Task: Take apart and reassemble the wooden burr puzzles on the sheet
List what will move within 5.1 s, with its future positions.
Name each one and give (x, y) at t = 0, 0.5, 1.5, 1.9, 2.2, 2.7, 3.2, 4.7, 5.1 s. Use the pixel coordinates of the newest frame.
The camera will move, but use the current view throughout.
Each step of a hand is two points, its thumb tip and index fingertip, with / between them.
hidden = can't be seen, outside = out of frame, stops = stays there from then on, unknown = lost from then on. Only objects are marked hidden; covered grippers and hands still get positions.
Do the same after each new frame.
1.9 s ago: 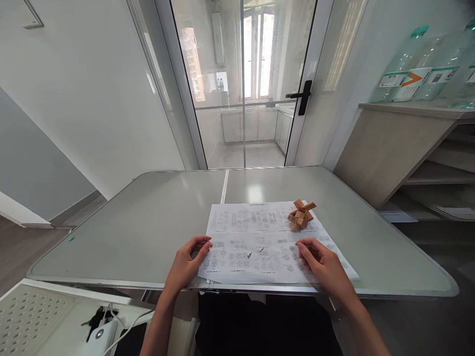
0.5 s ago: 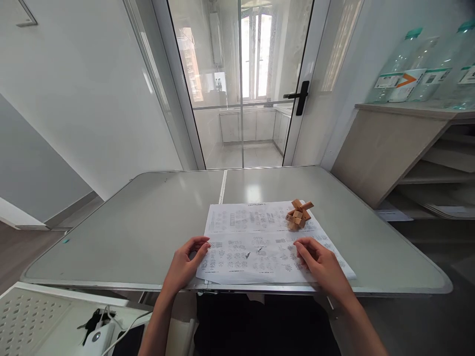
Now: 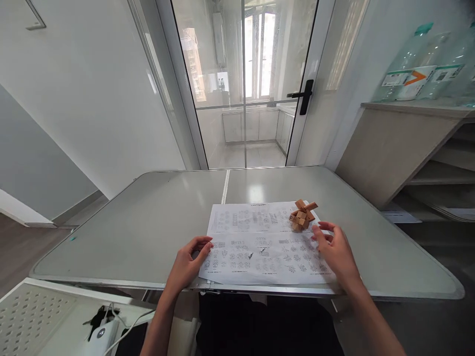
dark wooden notched puzzle piece: (305, 210) (302, 201) (250, 227) (252, 233) (253, 232) (252, 231) (247, 231) (255, 237) (239, 224)
dark wooden notched puzzle piece: (312, 207) (306, 204) (256, 228) (260, 232) (261, 230) (261, 229) (257, 230) (255, 221) (258, 216)
dark wooden slotted puzzle piece: (301, 206) (304, 198) (250, 225) (254, 231) (256, 232) (255, 232) (253, 231) (260, 219) (263, 217)
left hand: (212, 244)/(213, 242) (211, 244)/(212, 241) (255, 248)/(252, 217) (257, 252)/(257, 218) (260, 253)/(258, 218) (260, 252)/(258, 219) (260, 250)/(256, 217) (258, 238)/(259, 235) (240, 214)/(241, 218)
right hand: (314, 225)/(318, 223) (308, 205)/(308, 213) (263, 231)/(261, 234) (262, 235)/(263, 238) (263, 233)/(267, 240) (261, 235)/(266, 241) (262, 227)/(270, 239) (268, 218)/(273, 229) (272, 214)/(274, 226)

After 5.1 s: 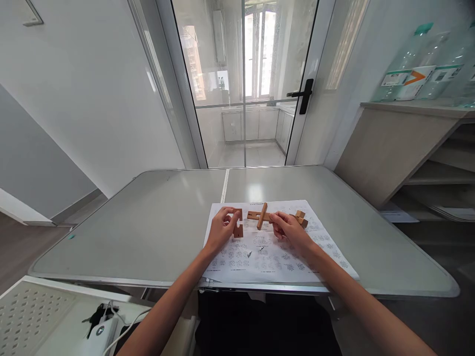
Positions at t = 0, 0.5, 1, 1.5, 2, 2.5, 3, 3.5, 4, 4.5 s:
dark wooden notched puzzle piece: (257, 216) (254, 222) (256, 227) (255, 233) (259, 228) (260, 227) (259, 228) (250, 218) (243, 221) (246, 229)
dark wooden slotted puzzle piece: (262, 217) (259, 222) (258, 226) (260, 233) (269, 229) (272, 228) (273, 228) (280, 222) (263, 228) (257, 228)
left hand: (239, 213)/(240, 217) (236, 217)/(233, 221) (247, 219)/(248, 229) (250, 225)/(250, 222) (251, 223)/(249, 220) (251, 223)/(250, 223) (253, 224)/(252, 226) (240, 214)/(240, 219) (242, 224)/(240, 219) (249, 231)/(245, 222)
right hand: (270, 214)/(273, 225) (268, 218)/(276, 229) (267, 222)/(271, 232) (271, 232)/(253, 226) (271, 228)/(262, 222) (274, 224)/(264, 219) (274, 223)/(263, 219) (279, 214)/(272, 216) (263, 224)/(261, 215) (260, 227)/(258, 221)

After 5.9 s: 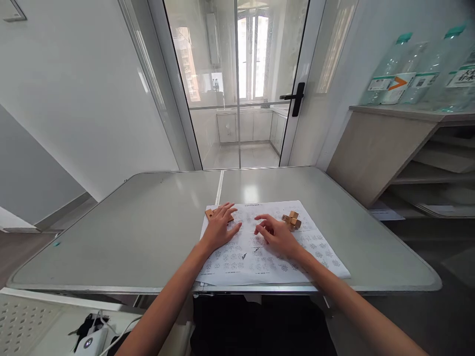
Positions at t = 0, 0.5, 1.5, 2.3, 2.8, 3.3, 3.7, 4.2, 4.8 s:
light wooden burr puzzle: (292, 221) (295, 219) (276, 216) (260, 235) (258, 234) (250, 222) (250, 224) (252, 227) (251, 228)
left hand: (240, 224)/(240, 212) (240, 226)/(243, 217) (240, 225)/(243, 218) (262, 249)/(268, 226) (260, 248)/(262, 224) (251, 221)/(254, 216) (253, 223)/(254, 219) (255, 226)/(256, 224) (256, 225)/(256, 228)
right hand: (257, 226)/(254, 221) (267, 216)/(276, 204) (263, 220)/(269, 220) (274, 233)/(276, 237) (272, 231)/(278, 236) (271, 219)/(277, 226) (260, 224)/(259, 221) (259, 224)/(260, 227) (260, 227)/(259, 226)

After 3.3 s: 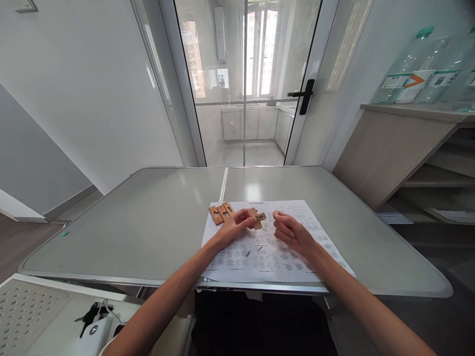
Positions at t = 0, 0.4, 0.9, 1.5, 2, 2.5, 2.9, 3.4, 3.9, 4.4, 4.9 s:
left hand: (255, 218)/(258, 213) (257, 220)/(258, 217) (259, 224)/(259, 221) (260, 223)/(260, 226) (256, 222)/(258, 229) (255, 220)/(259, 222) (258, 225)/(260, 223) (244, 210)/(248, 207) (256, 225)/(250, 205) (260, 235)/(255, 209) (261, 233)/(254, 212)
right hand: (275, 217)/(281, 224) (264, 222)/(263, 219) (263, 222)/(263, 225) (264, 224)/(263, 224) (263, 229)/(262, 226) (258, 237)/(259, 214) (256, 240)/(256, 217) (262, 230)/(267, 213) (257, 236)/(261, 217) (265, 222)/(263, 222) (272, 215)/(268, 224)

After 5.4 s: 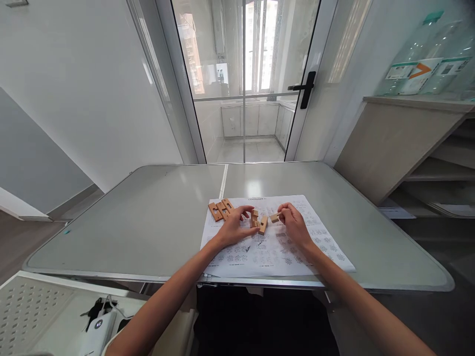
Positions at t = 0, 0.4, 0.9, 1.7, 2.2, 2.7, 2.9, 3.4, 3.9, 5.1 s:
light wooden burr puzzle: (262, 222) (262, 224) (260, 224) (256, 233) (215, 232) (209, 228) stops
left hand: (260, 231)/(255, 210) (260, 236)/(259, 213) (262, 238)/(260, 215) (264, 250)/(264, 227) (229, 238)/(217, 224) (222, 234)/(205, 219) (211, 239)/(197, 226) (201, 246)/(188, 255) (203, 246)/(189, 256) (214, 249)/(199, 259)
right hand: (283, 208)/(279, 214) (270, 216)/(269, 220) (268, 215)/(266, 215) (270, 220)/(264, 220) (269, 223)/(263, 220) (268, 226)/(263, 221) (276, 233)/(272, 228) (279, 246)/(275, 245) (281, 251)/(277, 253) (280, 250)/(275, 251)

